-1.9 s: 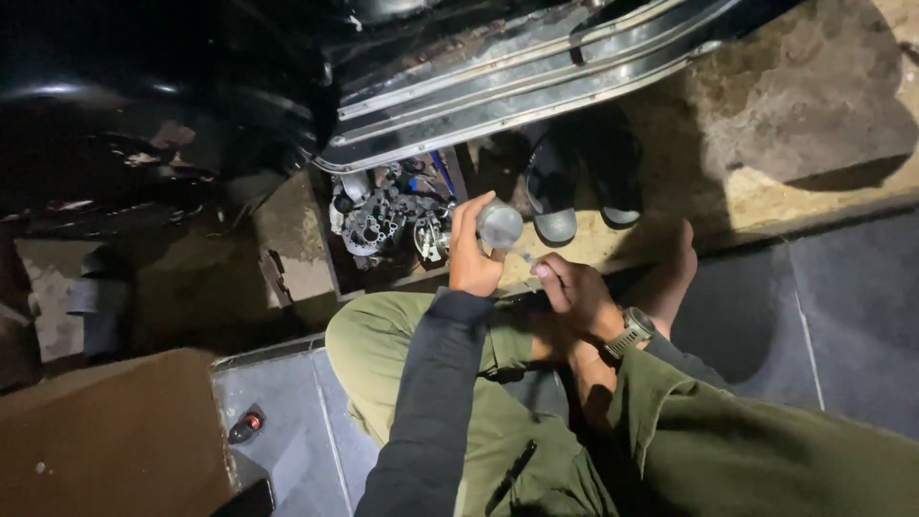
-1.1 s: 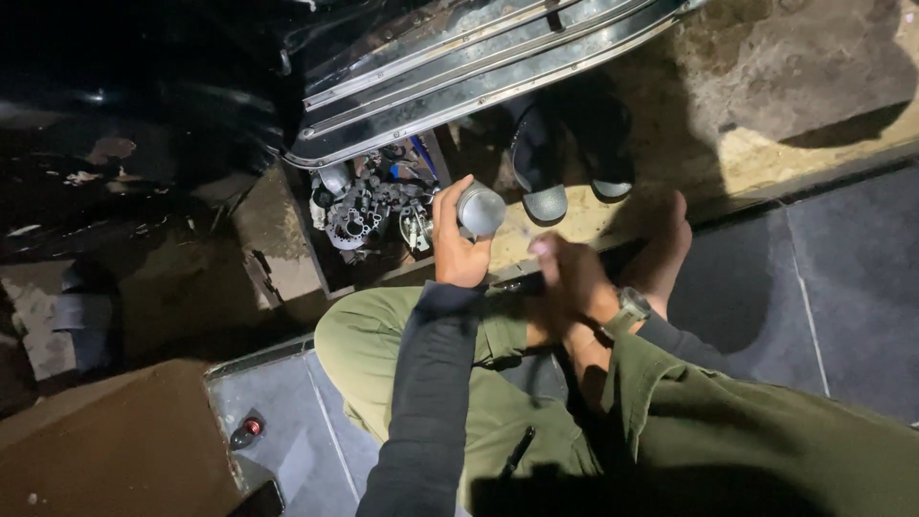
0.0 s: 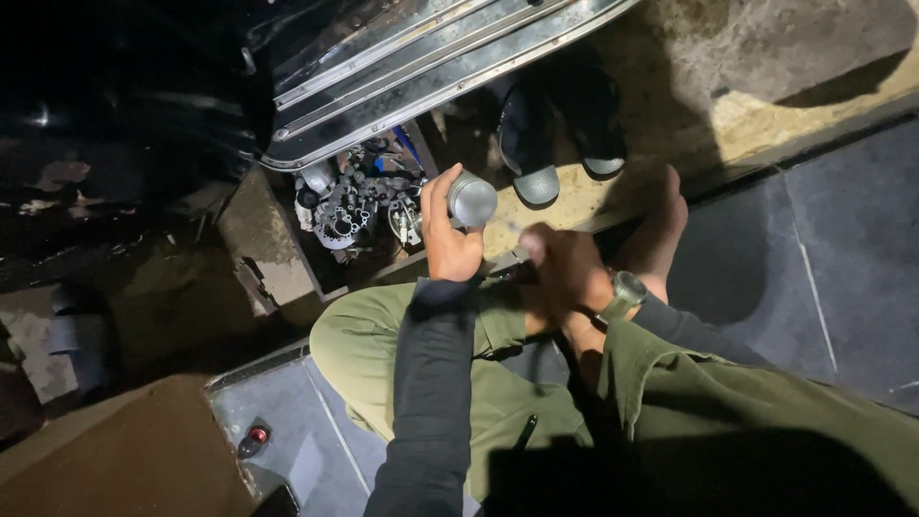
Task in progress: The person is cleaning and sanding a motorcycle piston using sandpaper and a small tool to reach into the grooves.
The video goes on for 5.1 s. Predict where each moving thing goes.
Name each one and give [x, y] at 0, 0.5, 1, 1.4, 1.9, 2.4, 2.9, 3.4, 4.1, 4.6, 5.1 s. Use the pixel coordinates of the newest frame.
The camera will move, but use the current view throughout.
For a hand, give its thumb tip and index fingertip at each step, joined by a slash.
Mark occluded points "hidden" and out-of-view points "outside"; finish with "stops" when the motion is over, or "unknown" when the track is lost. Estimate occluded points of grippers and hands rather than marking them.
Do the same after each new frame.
small clear-handled brush: [514, 230] [523, 216] [513, 233] [522, 223] [511, 235] [506, 239] [522, 226] [517, 216] [521, 212] stops
right hand: [529, 245]/[525, 240] [531, 229]/[533, 228] [525, 246]/[522, 246] [534, 239]/[528, 235] [524, 247]/[525, 245] [523, 248]/[522, 247] [532, 240]/[532, 241] [533, 235]/[528, 231] [540, 231]/[535, 222] [538, 238]/[533, 237] [544, 233]/[539, 230]

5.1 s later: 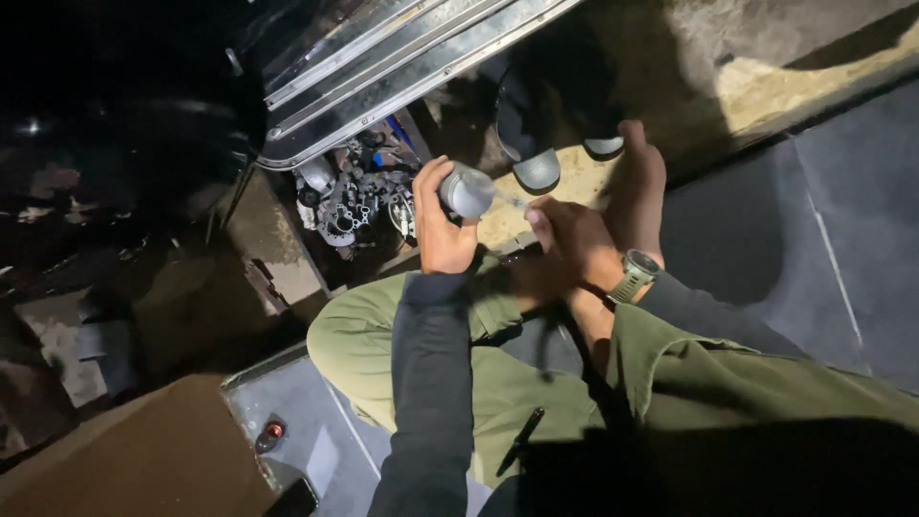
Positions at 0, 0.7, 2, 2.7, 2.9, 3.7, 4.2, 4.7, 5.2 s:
small clear-handled brush: [517, 204] [528, 213] [528, 193] [527, 192] [525, 196] [523, 207] [519, 211] [503, 231] [517, 211]
right hand: [536, 220]/[532, 218] [541, 225]/[538, 225] [543, 210]/[536, 217] [534, 213]/[531, 217] [541, 207]/[534, 219] [529, 211]/[532, 220] [534, 214]/[530, 223] [524, 234]/[520, 234] [537, 220]/[531, 222]

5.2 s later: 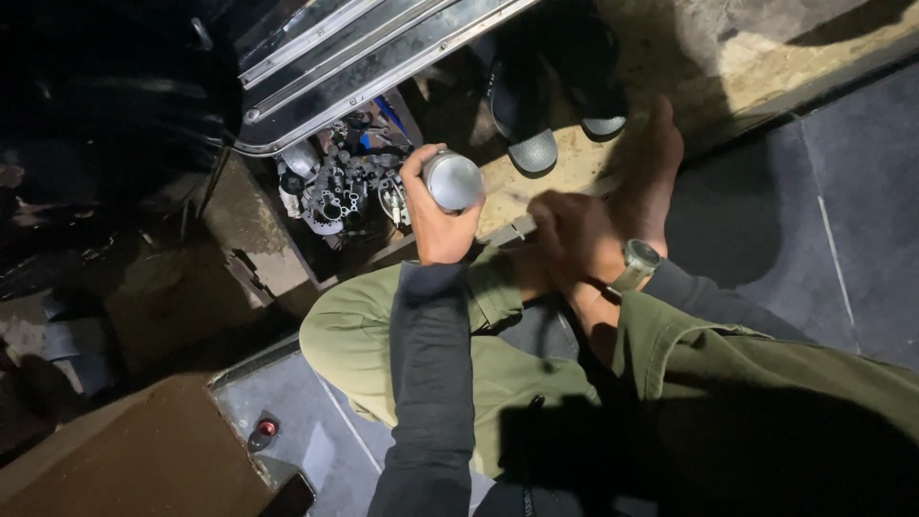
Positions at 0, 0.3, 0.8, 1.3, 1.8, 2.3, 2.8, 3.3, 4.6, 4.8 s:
small clear-handled brush: [515, 198] [515, 201] [506, 216] [513, 206] [516, 190] [518, 197] [511, 214] [516, 203] [522, 190] [522, 190]

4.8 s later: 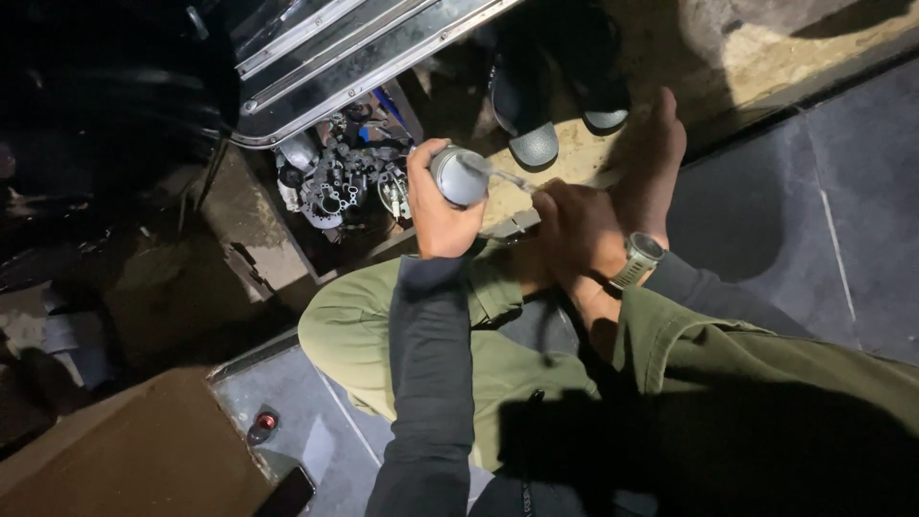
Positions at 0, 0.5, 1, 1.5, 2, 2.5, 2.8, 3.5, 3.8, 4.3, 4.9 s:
small clear-handled brush: [520, 184] [517, 196] [510, 208] [507, 208] [507, 209] [518, 192] [523, 178] [521, 184] [520, 189] [510, 203] [516, 170]
right hand: [539, 193]/[540, 200] [533, 204]/[532, 204] [530, 212]/[528, 208] [529, 214]/[524, 216] [526, 213]/[524, 211] [533, 205]/[528, 203] [535, 193]/[539, 205] [540, 198]/[534, 203] [539, 198]/[533, 205] [528, 212]/[521, 212] [536, 191]/[531, 198]

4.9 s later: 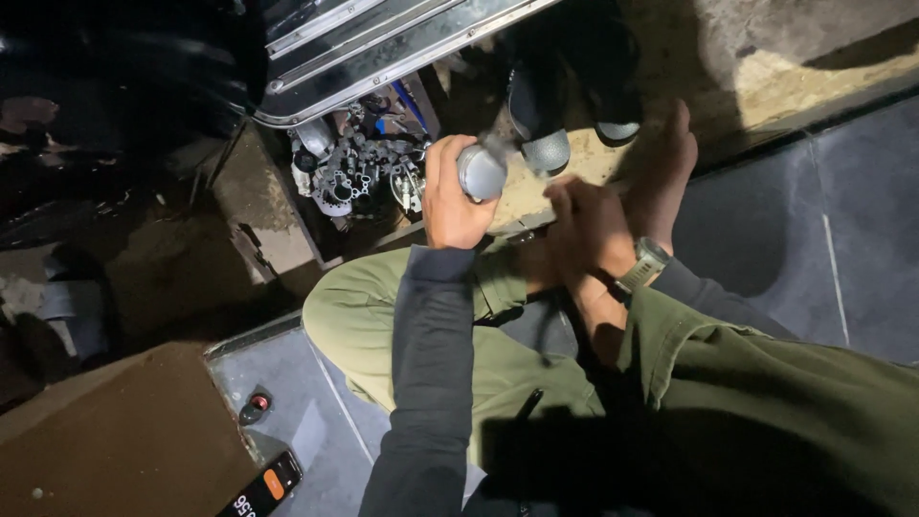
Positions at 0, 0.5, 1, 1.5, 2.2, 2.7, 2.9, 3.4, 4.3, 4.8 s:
silver metal piston: [481, 172] [396, 145] [372, 129] [382, 118] [395, 119] [405, 129] stops
small clear-handled brush: [537, 171] [517, 173] [516, 170] [503, 196] [462, 185] [463, 212] stops
left hand: [496, 187]/[474, 137] [418, 160]/[377, 128] [392, 142]/[349, 113] [402, 133]/[358, 113] [410, 140]/[372, 108] [387, 131]/[372, 136] [357, 162]/[405, 155] [463, 215]/[509, 179] [441, 230]/[536, 181] [516, 208]/[522, 187]
right hand: [556, 193]/[549, 200] [547, 197]/[538, 192] [545, 205]/[539, 187] [532, 226]/[519, 213] [471, 223]/[464, 193] [465, 210]/[454, 186] [484, 189]/[467, 165] [505, 194]/[485, 150] [542, 161]/[518, 187] [558, 133]/[522, 165]

